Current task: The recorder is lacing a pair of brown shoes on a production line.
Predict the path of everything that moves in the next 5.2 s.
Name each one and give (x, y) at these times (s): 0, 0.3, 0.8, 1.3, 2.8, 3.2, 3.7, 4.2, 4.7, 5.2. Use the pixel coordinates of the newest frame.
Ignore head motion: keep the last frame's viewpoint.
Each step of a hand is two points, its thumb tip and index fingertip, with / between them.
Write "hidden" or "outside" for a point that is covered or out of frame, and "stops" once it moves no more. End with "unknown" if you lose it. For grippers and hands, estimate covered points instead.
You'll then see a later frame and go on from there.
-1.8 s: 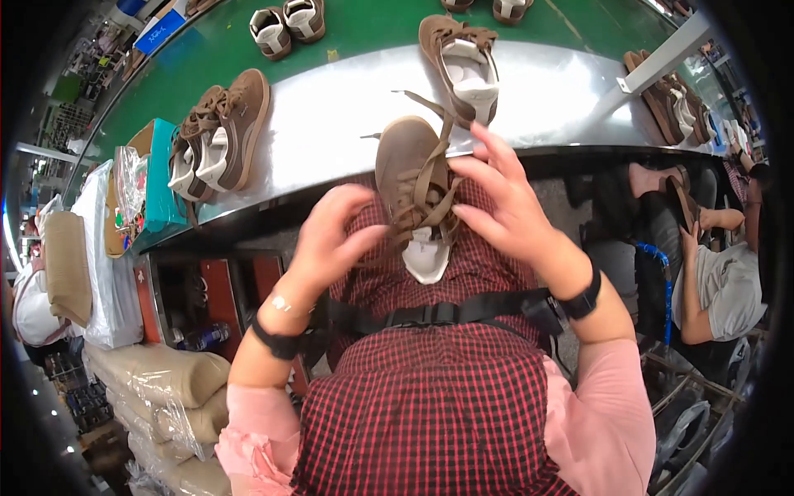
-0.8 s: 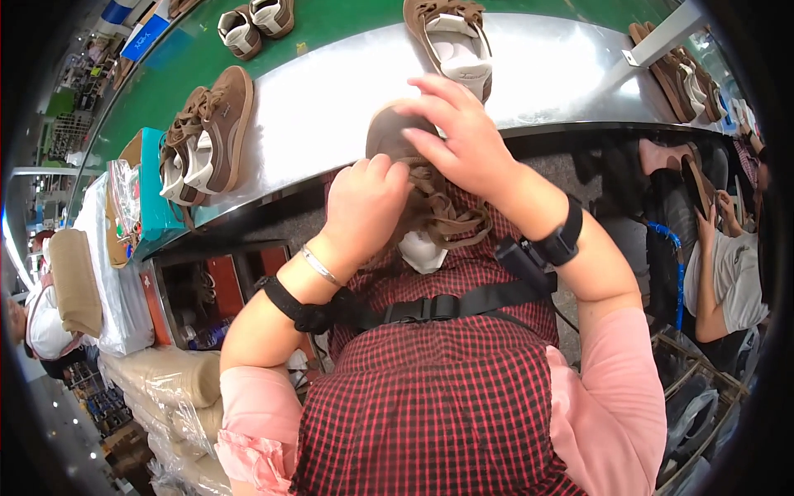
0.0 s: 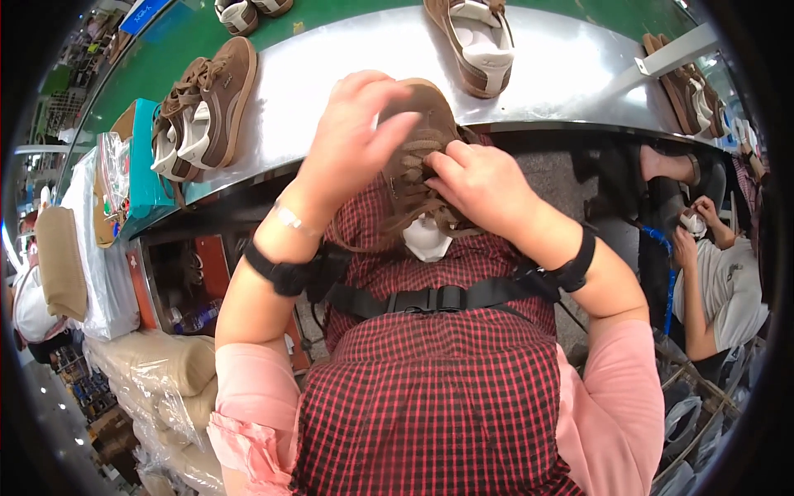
left hand: (408, 119)/(402, 91) (415, 128)/(410, 87) (393, 234)/(390, 212) (405, 252)/(408, 222) (429, 234)/(440, 214) (450, 240)/(444, 233) (326, 291)/(323, 290) (336, 193)/(331, 187) (448, 130)/(451, 93) (341, 321)/(330, 312)
right hand: (439, 183)/(445, 176) (459, 212)/(460, 202) (480, 237)/(479, 216) (505, 319)/(490, 314) (398, 95)/(394, 82) (406, 120)/(402, 107) (400, 115)/(398, 102) (498, 234)/(499, 198) (513, 273)/(509, 267) (571, 266)/(561, 247)

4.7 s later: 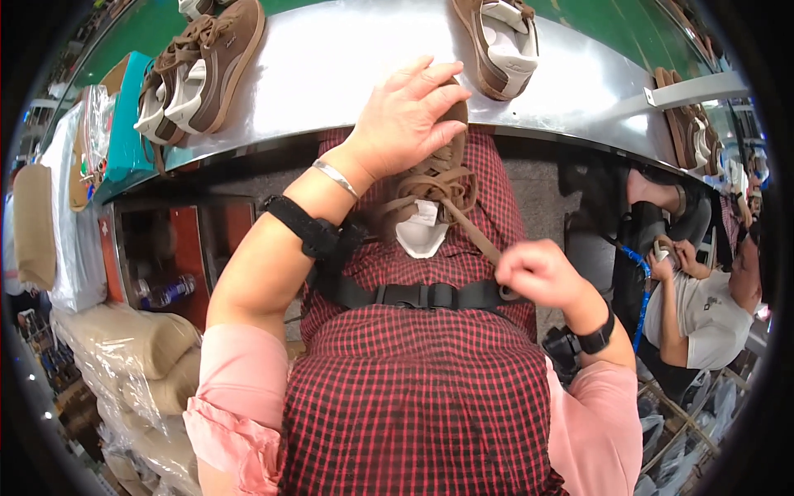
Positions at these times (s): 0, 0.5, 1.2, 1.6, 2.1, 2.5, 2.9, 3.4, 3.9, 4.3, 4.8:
brown sneaker with white heel and brown laces: (432, 167) (423, 159) (420, 166) (419, 163) (431, 185) (423, 174) (417, 166) (424, 165) (419, 160) (411, 159) (411, 157)
left hand: (455, 128)/(463, 91) (324, 317)/(313, 306) (307, 213)/(300, 185) (354, 219)/(345, 211) (475, 251)/(484, 283) (417, 436)/(411, 420) (448, 229)/(450, 254) (420, 303)/(424, 289) (415, 293)/(418, 281) (404, 265)/(402, 259) (438, 266)/(424, 239)
right hand: (504, 279)/(500, 273) (563, 278)/(555, 257) (533, 240)/(529, 222) (517, 259)/(511, 244) (367, 394)/(345, 399) (422, 269)/(403, 254) (414, 306)/(400, 296) (426, 232)/(436, 228) (418, 221)/(419, 217) (412, 215)/(408, 205) (421, 216)/(428, 214)

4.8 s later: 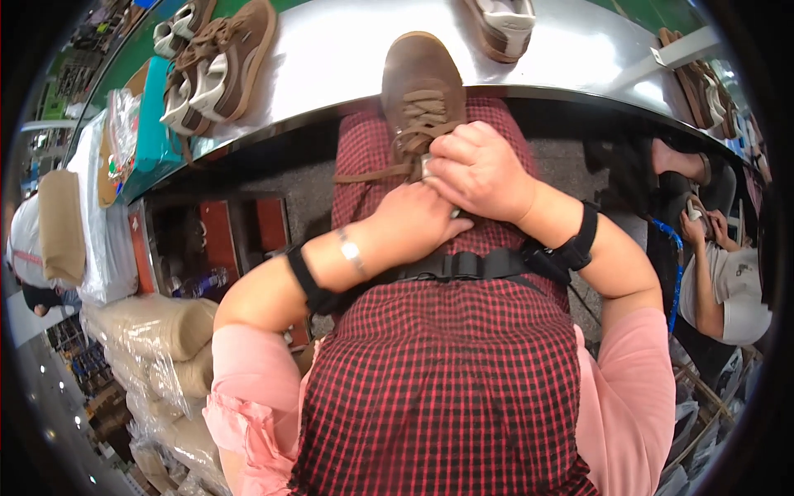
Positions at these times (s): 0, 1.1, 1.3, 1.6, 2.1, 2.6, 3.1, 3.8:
brown sneaker with white heel and brown laces: (424, 122) (423, 120) (426, 125) (431, 122) (429, 123) (432, 122) (436, 127) (444, 134)
left hand: (461, 230)/(445, 204) (431, 182)/(433, 173) (415, 192)/(415, 188) (432, 184)/(442, 169) (422, 125)/(410, 104) (409, 127)/(386, 106) (395, 203)/(390, 193) (437, 169)/(431, 167)
right hand: (439, 175)/(445, 172) (446, 167)/(429, 125) (477, 191)/(466, 166) (463, 117)/(463, 106) (441, 126)/(448, 103) (455, 126)/(466, 110) (500, 209)/(491, 200) (480, 169)/(481, 165)

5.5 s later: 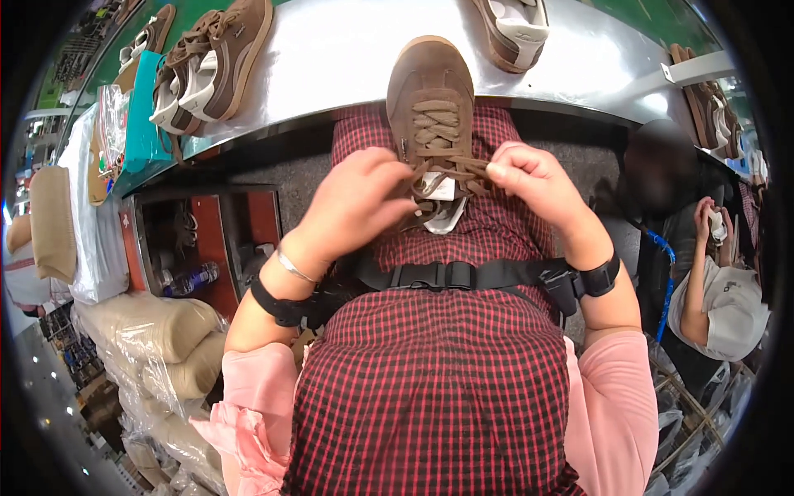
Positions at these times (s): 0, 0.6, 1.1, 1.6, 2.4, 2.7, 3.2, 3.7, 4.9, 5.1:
brown sneaker with white heel and brown laces: (433, 133) (427, 140) (424, 144) (437, 143) (447, 147) (435, 139) (405, 148) (401, 132) (382, 142) (398, 171)
left hand: (400, 197)/(397, 176) (418, 206)/(416, 194) (316, 250)/(290, 249) (435, 127)/(440, 88) (455, 125)/(468, 91) (457, 116)/(466, 82) (383, 276)/(392, 280) (429, 178)/(448, 195) (422, 133)/(443, 160) (463, 342)/(456, 334)
right hand: (488, 168)/(490, 178) (391, 79)/(383, 48) (395, 81)/(390, 51) (458, 191)/(472, 183) (544, 143)/(509, 172) (658, 321)/(619, 300) (667, 244)/(606, 247) (487, 196)/(465, 194) (458, 279)/(443, 268) (471, 219)/(455, 160)

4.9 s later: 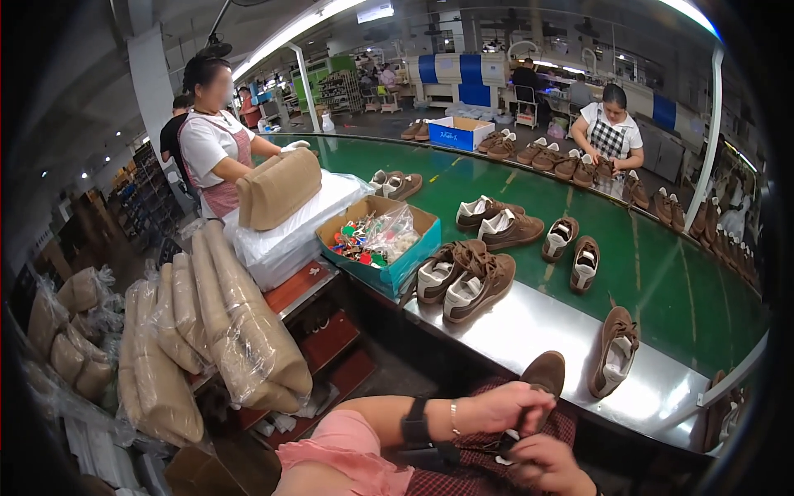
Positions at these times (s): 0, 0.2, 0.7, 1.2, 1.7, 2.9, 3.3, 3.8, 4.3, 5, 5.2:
brown sneaker with white heel and brown laces: (536, 394) (534, 409) (530, 399) (530, 397) (535, 405) (553, 333) (554, 341) (551, 346) (550, 347) (554, 339) (548, 343)
left hand: (550, 400)/(548, 416) (522, 478)/(514, 481) (518, 432)/(510, 449) (504, 465)/(509, 462) (509, 466)/(509, 459) (569, 380)/(556, 366) (542, 362)/(551, 345) (545, 341)/(557, 334) (548, 337)/(552, 329) (542, 387)/(535, 376) (557, 395)/(544, 383)
right hand: (520, 467)/(521, 457) (538, 449)/(551, 420) (494, 472)/(491, 462) (521, 426)/(523, 420) (523, 436)/(527, 431) (561, 337)/(562, 326) (567, 350)/(570, 341) (556, 348)/(561, 327) (556, 351)/(559, 340) (558, 349)/(564, 341) (552, 354)/(559, 344)

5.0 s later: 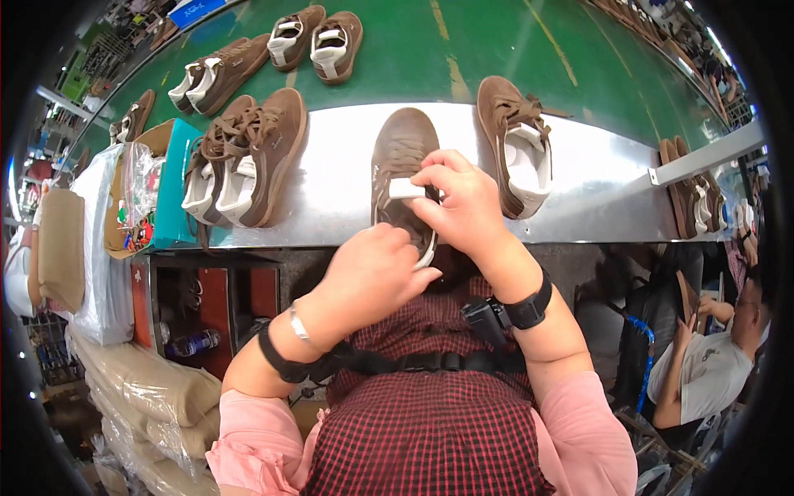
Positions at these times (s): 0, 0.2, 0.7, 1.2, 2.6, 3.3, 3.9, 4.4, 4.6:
brown sneaker with white heel and brown laces: (404, 184) (400, 188) (325, 164) (326, 171) stops
brown sneaker with white heel and brown laces: (515, 145) (515, 145) (499, 140) (445, 223) (444, 273) (436, 273) (444, 260) (445, 259) (435, 265)
left hand: (425, 268)/(406, 259) (456, 262)/(430, 245) (342, 193)/(326, 193) (441, 280)/(448, 253) (419, 354)/(421, 345) (438, 396)/(449, 389) (301, 299)/(302, 294) (412, 355)/(410, 338) (411, 354)/(397, 346)
right hand: (418, 198)/(421, 182) (415, 207)/(417, 188) (514, 206)/(515, 198) (437, 340)/(440, 335) (501, 399)/(492, 393) (500, 398)/(488, 384) (484, 365)/(488, 357) (497, 384)/(492, 357) (447, 319)/(439, 289)

